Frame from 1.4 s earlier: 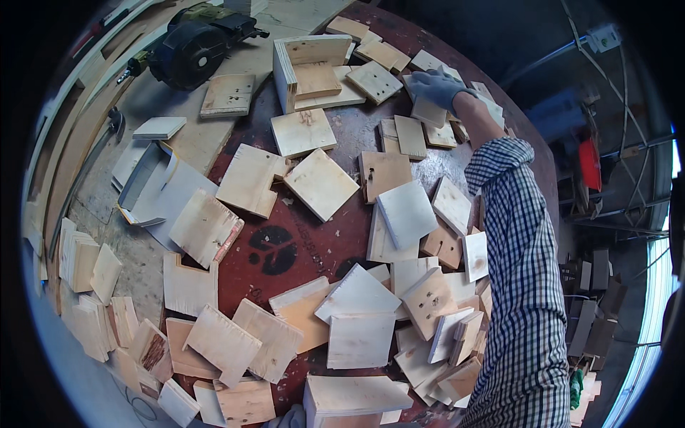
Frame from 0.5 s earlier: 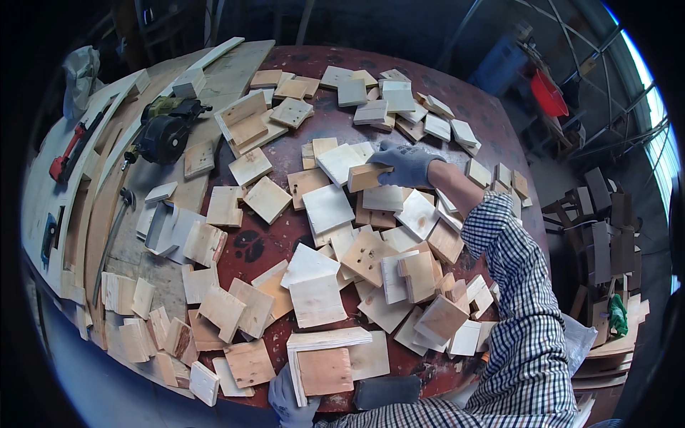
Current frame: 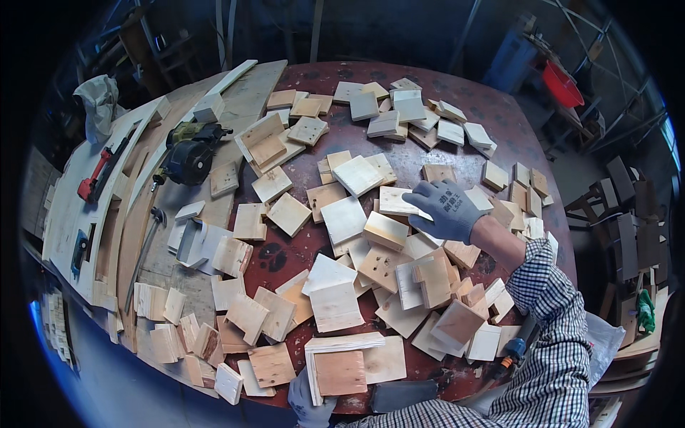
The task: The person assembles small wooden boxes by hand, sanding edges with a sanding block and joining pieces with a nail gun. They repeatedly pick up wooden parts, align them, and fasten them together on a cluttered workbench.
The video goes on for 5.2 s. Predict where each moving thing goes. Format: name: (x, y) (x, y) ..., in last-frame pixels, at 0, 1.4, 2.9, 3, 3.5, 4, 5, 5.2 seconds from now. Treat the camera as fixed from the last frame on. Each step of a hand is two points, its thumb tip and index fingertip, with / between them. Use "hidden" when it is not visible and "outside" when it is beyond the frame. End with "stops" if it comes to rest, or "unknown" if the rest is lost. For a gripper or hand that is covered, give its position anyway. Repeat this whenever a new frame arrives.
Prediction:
three-sided plywood box assembly: (345, 366) (339, 351) (330, 334) (332, 332) (335, 337) (335, 339) (298, 345) (319, 348)
reddish plywood square: (340, 372) (340, 372) (333, 358) (336, 360) (422, 360) (471, 353) stops
brown plywood square with holes: (439, 174) (494, 223) (427, 415) (427, 415) (427, 415) (427, 415) (394, 354) (417, 361)
left hand: (342, 386)/(310, 369) (333, 378)/(301, 359) (325, 363)/(298, 345) (326, 361)/(301, 342) (327, 364)/(299, 346) (334, 367)/(303, 348) (300, 378)/(274, 360) (323, 376)/(293, 359)
right hand: (413, 219)/(409, 202) (507, 228)/(479, 192) (337, 376)/(359, 353) (341, 375)/(364, 351) (433, 362)/(443, 337) (472, 354)/(490, 342) (398, 356)/(396, 327) (415, 370)/(422, 336)

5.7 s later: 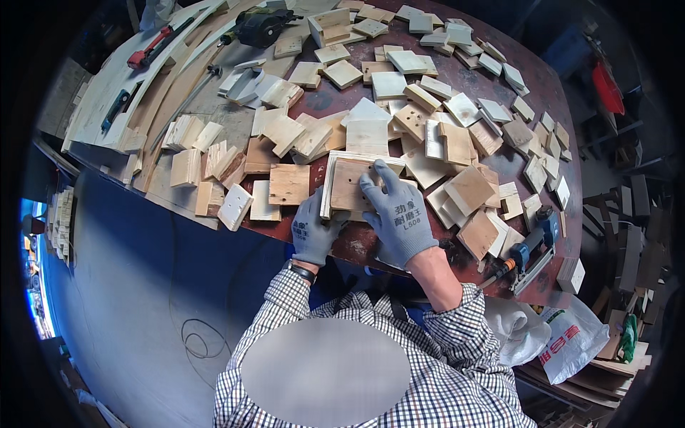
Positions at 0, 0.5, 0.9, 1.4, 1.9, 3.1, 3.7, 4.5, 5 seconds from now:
brown plywood square with holes: (353, 185) (358, 187) (357, 188) (347, 184) (413, 163) (364, 186) (360, 180) (357, 185) (355, 185)
left hand: (348, 214)/(323, 186) (354, 217)/(323, 185) (358, 218)/(352, 173) (348, 213)/(334, 167) (366, 215)/(324, 166) (361, 213)/(331, 166) (361, 212)/(338, 169) (363, 216)/(345, 174) (350, 223)/(349, 164)
right hand: (370, 215)/(364, 182) (379, 220)/(401, 177) (413, 225)/(427, 197) (353, 215)/(373, 194) (446, 174)/(440, 158) (378, 198)/(387, 183) (377, 176)/(389, 150) (380, 187)/(383, 174) (367, 229)/(384, 187)

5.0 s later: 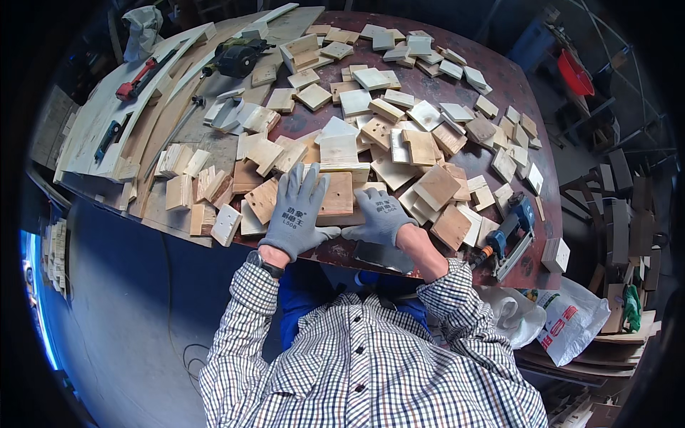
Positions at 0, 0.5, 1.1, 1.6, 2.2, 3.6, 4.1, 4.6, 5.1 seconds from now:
left hand: (331, 228)/(324, 174) (326, 215)/(325, 170) (317, 213)/(330, 171) (309, 215)/(334, 174) (318, 236)/(283, 203) (332, 210)/(308, 192) (331, 211)/(307, 194) (325, 214)/(305, 196) (321, 217)/(302, 206)
right hand: (348, 232)/(359, 193) (333, 221)/(356, 195) (335, 221)/(356, 188) (335, 224)/(353, 192) (364, 204)/(370, 178) (341, 194)/(357, 196) (337, 216)/(349, 168) (336, 214)/(351, 170) (334, 215)/(342, 178)

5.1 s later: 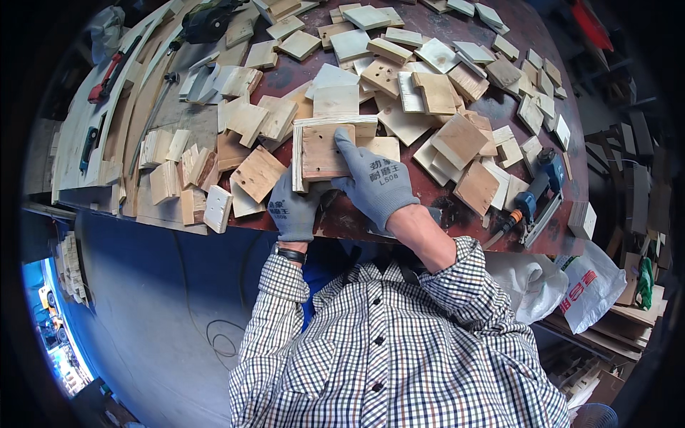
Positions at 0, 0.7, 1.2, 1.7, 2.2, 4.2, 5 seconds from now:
brown plywood square with holes: (326, 151) (333, 152) (333, 151) (331, 150) (330, 151) (418, 191) (426, 188)
right hand: (338, 180)/(343, 135) (333, 182)/(332, 142) (333, 179)/(335, 139) (332, 177)/(334, 137) (333, 180)/(337, 135) (433, 128)/(439, 118) (425, 134)/(409, 126)

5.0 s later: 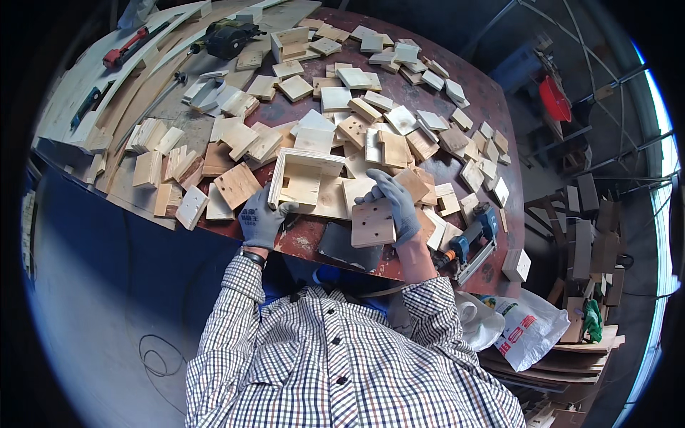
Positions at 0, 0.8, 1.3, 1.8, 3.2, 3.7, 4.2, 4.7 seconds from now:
three-sided plywood box assembly: (306, 183) (307, 183) (305, 184) (306, 182) (292, 183) (290, 184) (307, 184) (308, 183)
brown plywood square with holes: (374, 223) (363, 228) (357, 231) (357, 231) hidden hidden hidden hidden
pale plywood square: (359, 194) (355, 194) (353, 194) (366, 166) (372, 208) stops
blue pneumatic nail gun: (475, 235) (475, 235) (475, 235) (475, 235) (475, 235) (468, 230) (485, 231) (508, 203)
left hand: (297, 203)/(273, 186) (297, 204)/(272, 187) (296, 205)/(272, 186) (297, 205)/(272, 187) (286, 206)/(261, 194) (284, 209)/(261, 194) (302, 208)/(277, 186) (299, 209)/(276, 185)
right hand: (379, 179)/(367, 173) (342, 189)/(371, 185) (345, 187)/(363, 175) (354, 173)/(381, 150) (486, 243)/(489, 238) (476, 228)/(486, 238) (475, 228)/(477, 235) (507, 217)/(501, 197)

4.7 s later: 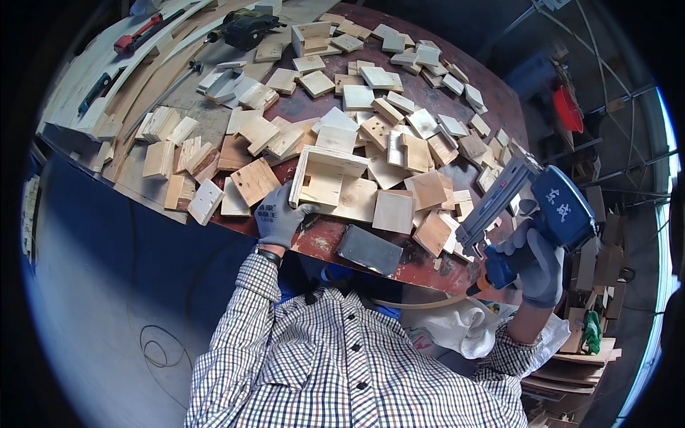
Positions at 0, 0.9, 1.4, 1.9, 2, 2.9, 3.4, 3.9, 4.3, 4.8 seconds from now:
pale plywood square: (394, 212) (394, 212) (394, 212) (394, 212) (394, 212) (394, 212) (394, 212) (394, 212) (392, 209) (382, 249)
blue pneumatic nail gun: (532, 217) (374, 175) (377, 174) (372, 177) (371, 177) (352, 194) (368, 190) (508, 298) (505, 309) (503, 300)
left hand: (317, 207)/(295, 182) (320, 207)/(300, 185) (322, 207)/(299, 184) (324, 211)/(300, 185) (323, 211)/(300, 185) (324, 208)/(301, 187) (325, 204)/(299, 181) (343, 249)/(342, 216) (383, 229)/(399, 189) (375, 272)/(393, 227)
right hand: (528, 230)/(523, 210) (363, 180)/(367, 183) (364, 187)/(365, 184) (358, 187)/(359, 186) (360, 189)/(359, 183) (342, 207)/(342, 199) (355, 204)/(355, 197) (488, 303)/(488, 300) (478, 314)/(480, 310) (475, 306)/(478, 302)

